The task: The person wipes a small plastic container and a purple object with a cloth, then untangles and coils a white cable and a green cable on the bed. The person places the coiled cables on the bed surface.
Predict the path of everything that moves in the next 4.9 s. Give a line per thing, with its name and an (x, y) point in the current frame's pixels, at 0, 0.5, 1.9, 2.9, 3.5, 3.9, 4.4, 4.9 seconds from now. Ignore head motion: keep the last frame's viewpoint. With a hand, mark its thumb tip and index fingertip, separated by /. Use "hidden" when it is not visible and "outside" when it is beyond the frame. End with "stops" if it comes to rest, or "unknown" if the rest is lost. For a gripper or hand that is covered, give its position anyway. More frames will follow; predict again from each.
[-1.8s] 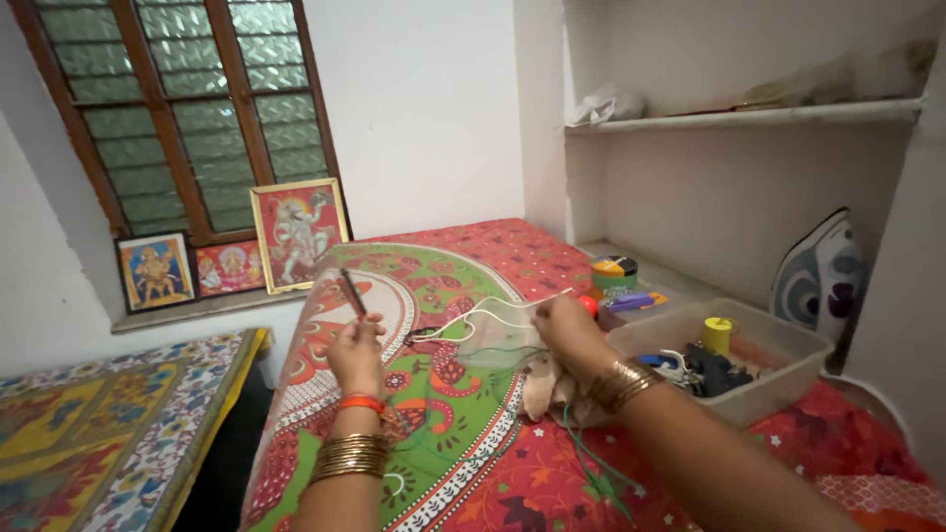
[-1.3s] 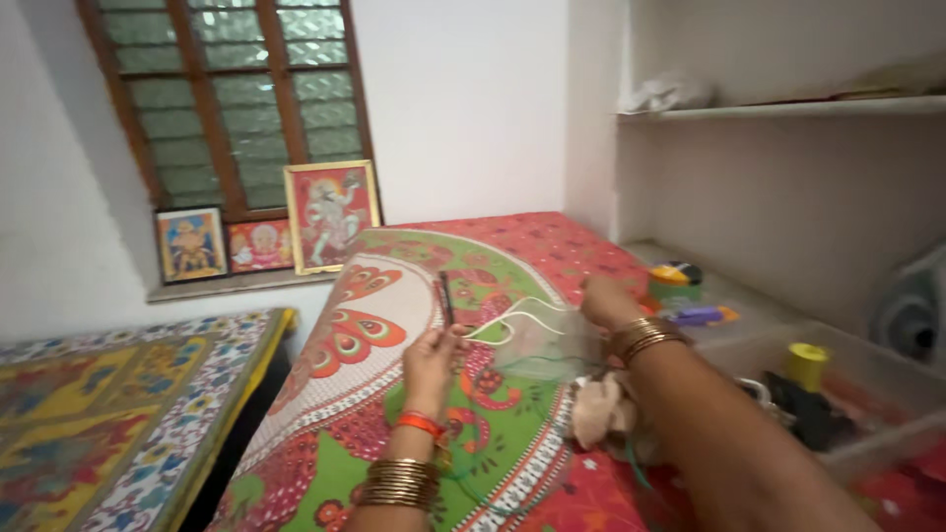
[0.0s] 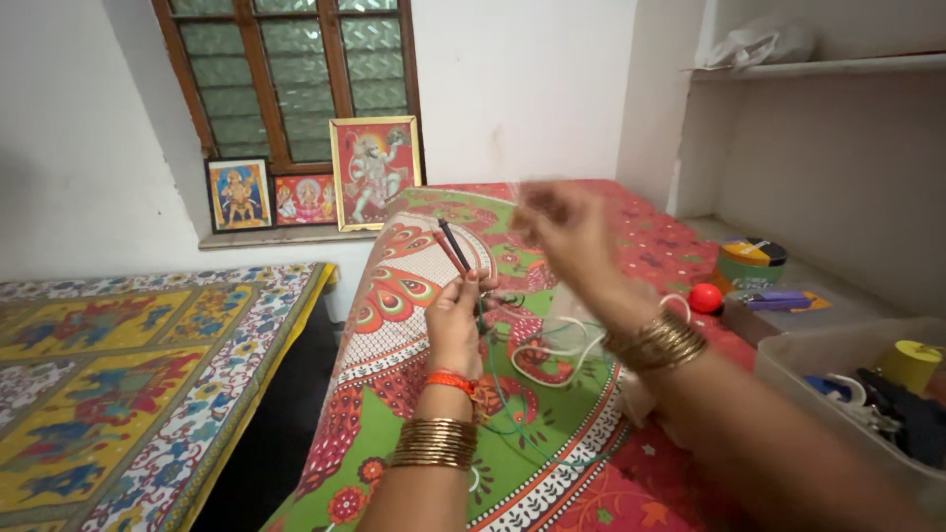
white cable: (569, 355) (547, 370) (405, 268) (372, 227) (430, 381) (493, 394) (445, 447) (475, 437)
green cable with red and black probes: (503, 392) (500, 366) (400, 276) (416, 219) (380, 411) (332, 404) (445, 435) (468, 444)
left hand: (472, 274)/(487, 276) (478, 277)/(490, 275) (243, 201)/(256, 199) outside (145, 305)/(165, 304) (223, 250)/(248, 252) (386, 340)/(393, 356) (386, 338)/(398, 344)
right hand: (523, 205)/(518, 189) (491, 279)/(495, 291) (463, 291)/(508, 321) (680, 103)/(707, 122) (629, 272)/(603, 254) (306, 438)/(306, 412) (460, 470)/(495, 440) (520, 458)/(531, 442)

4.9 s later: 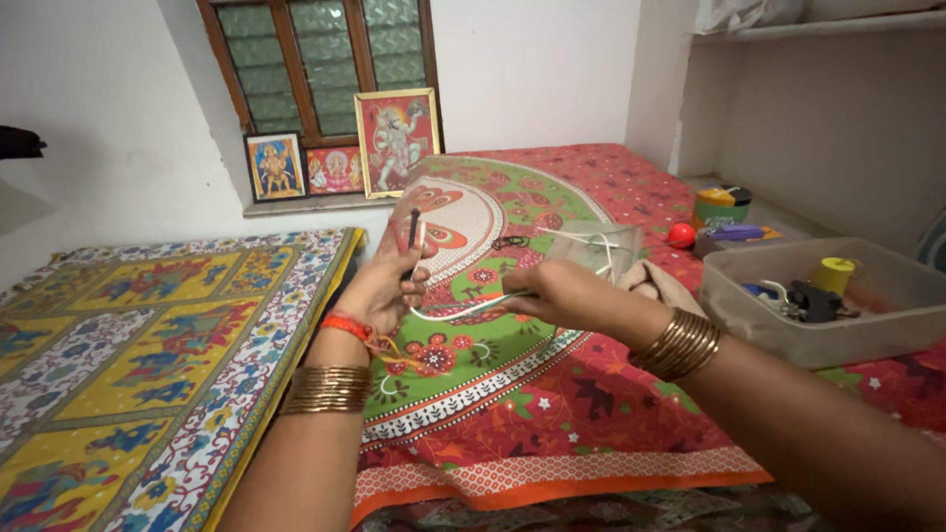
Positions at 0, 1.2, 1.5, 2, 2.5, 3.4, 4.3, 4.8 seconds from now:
white cable: (480, 307) (504, 194) (483, 220) (497, 242) (479, 176) (489, 208) (482, 285) (425, 176)
green cable with red and black probes: (476, 312) (503, 225) (498, 263) (491, 263) (479, 181) (488, 216) (496, 284) (385, 203)
left hand: (418, 248)/(427, 253) (435, 236)/(475, 273) (432, 225)/(492, 272) (455, 247)/(484, 285) (408, 194)/(445, 178) (514, 244)/(521, 197) (482, 297)/(504, 326) (282, 207)/(331, 153)
right hand: (508, 310)/(516, 304) (538, 194)/(551, 215) (531, 222)/(531, 228) (538, 240)/(538, 239) (517, 211)/(524, 225) (504, 290)/(500, 286) (513, 293)/(539, 273) (541, 214)/(560, 242)

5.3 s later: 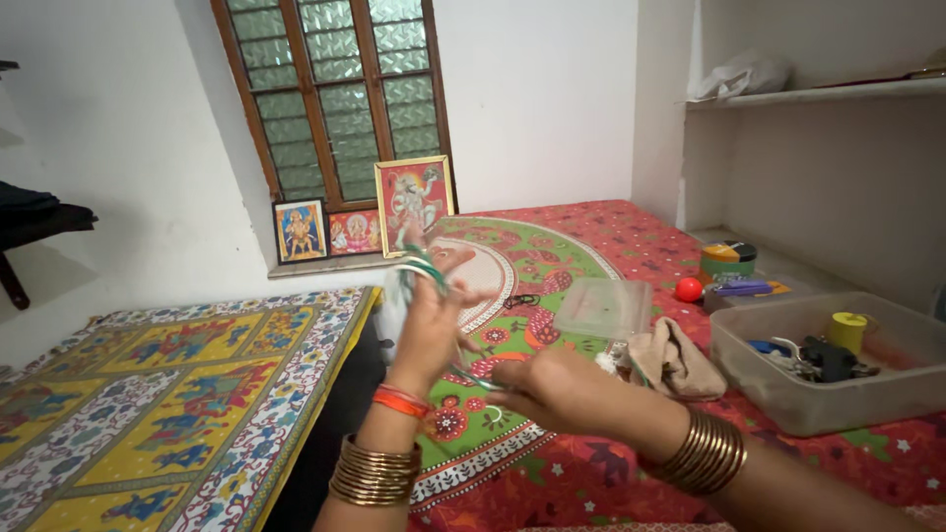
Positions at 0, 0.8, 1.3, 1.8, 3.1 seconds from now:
white cable: (421, 275) (497, 375) (479, 342) (488, 336) (517, 321)
green cable with red and black probes: (420, 269) (494, 384) (471, 327) (475, 326) (519, 309)
left hand: (460, 276)/(439, 236) (510, 398)/(553, 380) (455, 298)/(488, 253) (462, 288)/(461, 240) (514, 339)/(467, 307)
right hand: (497, 406)/(515, 394) (535, 327)/(550, 338) (519, 322)/(509, 346) (525, 335)/(494, 366) (521, 379)/(518, 350)

